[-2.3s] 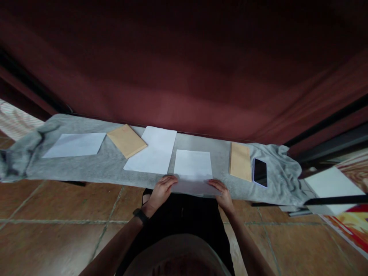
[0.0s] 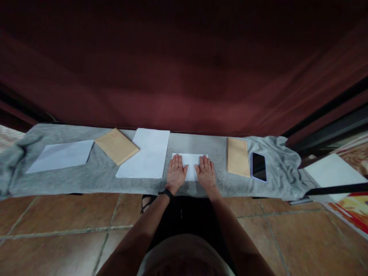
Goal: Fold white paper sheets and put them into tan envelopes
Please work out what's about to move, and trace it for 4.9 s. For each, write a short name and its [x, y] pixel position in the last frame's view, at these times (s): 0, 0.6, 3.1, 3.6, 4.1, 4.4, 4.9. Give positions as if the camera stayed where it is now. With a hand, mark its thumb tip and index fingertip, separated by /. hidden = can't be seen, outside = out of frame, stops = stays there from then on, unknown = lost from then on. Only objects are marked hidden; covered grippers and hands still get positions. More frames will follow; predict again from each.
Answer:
right hand: [196, 167]/[200, 158] [189, 174]/[190, 164] [212, 183]/[208, 172] [212, 182]/[208, 172] [190, 175]/[189, 165] [191, 176]/[189, 165] [197, 169]/[199, 162]

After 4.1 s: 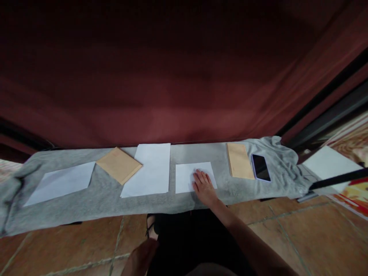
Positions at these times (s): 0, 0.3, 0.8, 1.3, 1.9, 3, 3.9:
right hand: [196, 184]/[194, 175] [197, 186]/[194, 175] [202, 178]/[203, 170] [197, 175]/[199, 166] [199, 190]/[198, 179] [194, 195]/[195, 183] [219, 183]/[219, 178]

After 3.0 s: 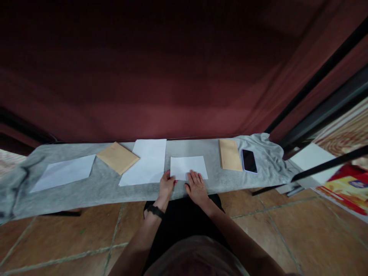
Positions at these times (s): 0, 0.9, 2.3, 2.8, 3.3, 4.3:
left hand: [176, 175]/[175, 171] [175, 176]/[171, 162] [187, 174]/[185, 166] [186, 167]/[185, 159] [183, 174]/[182, 165] [190, 181]/[187, 171]
right hand: [186, 185]/[187, 174] [209, 174]/[210, 170] [191, 171]/[193, 162] [192, 172]/[194, 163] [183, 171]/[183, 163] [200, 172]/[203, 162]

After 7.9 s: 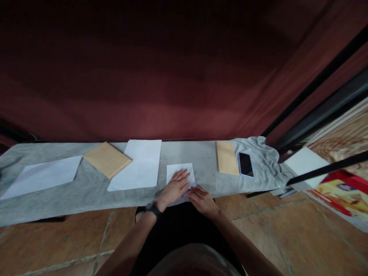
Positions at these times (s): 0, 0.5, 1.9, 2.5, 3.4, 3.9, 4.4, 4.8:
white paper sheet: [181, 182] [181, 183] [182, 182] [181, 183] [184, 177] [178, 184] [185, 177] [186, 175]
left hand: [188, 184]/[191, 176] [178, 179]/[180, 171] [163, 198]/[175, 189] [162, 197]/[175, 190] [165, 188]/[167, 179] [175, 191]/[175, 188] unknown
right hand: [191, 199]/[185, 198] [196, 200]/[188, 187] [183, 170]/[181, 162] [200, 196]/[191, 189] [203, 190]/[194, 179] [189, 201]/[180, 194] [200, 183]/[195, 174] [188, 182]/[188, 172]

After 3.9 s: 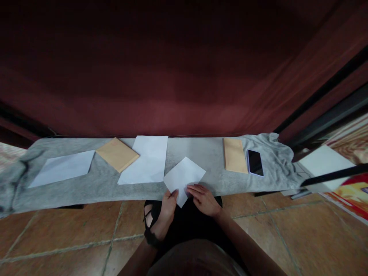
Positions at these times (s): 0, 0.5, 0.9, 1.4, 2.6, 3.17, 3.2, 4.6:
white paper sheet: [184, 180] [191, 174] stops
right hand: [195, 197]/[186, 190] [206, 180]/[201, 170] [194, 179]/[194, 169] [196, 179]/[195, 169] [199, 169]/[202, 160] [190, 182]/[190, 171] [191, 183]/[191, 172] [201, 190]/[202, 178]

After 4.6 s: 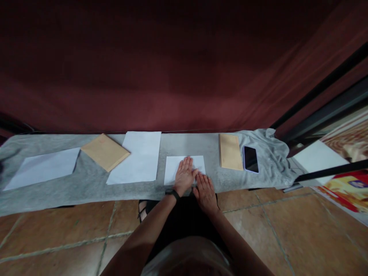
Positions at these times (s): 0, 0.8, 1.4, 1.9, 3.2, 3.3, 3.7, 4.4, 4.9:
left hand: [196, 170]/[192, 159] [179, 174]/[174, 163] [176, 174]/[169, 164] [170, 171]/[168, 165] [174, 173]/[169, 160] [173, 172]/[169, 160] [191, 175]/[190, 165] [184, 169]/[184, 159] [181, 168]/[175, 158]
right hand: [195, 189]/[196, 176] [188, 173]/[188, 166] [196, 171]/[200, 160] [197, 171]/[200, 161] [206, 175]/[208, 164] [199, 176]/[200, 165] [194, 178]/[195, 166] [187, 168]/[186, 159] [193, 165]/[196, 155]

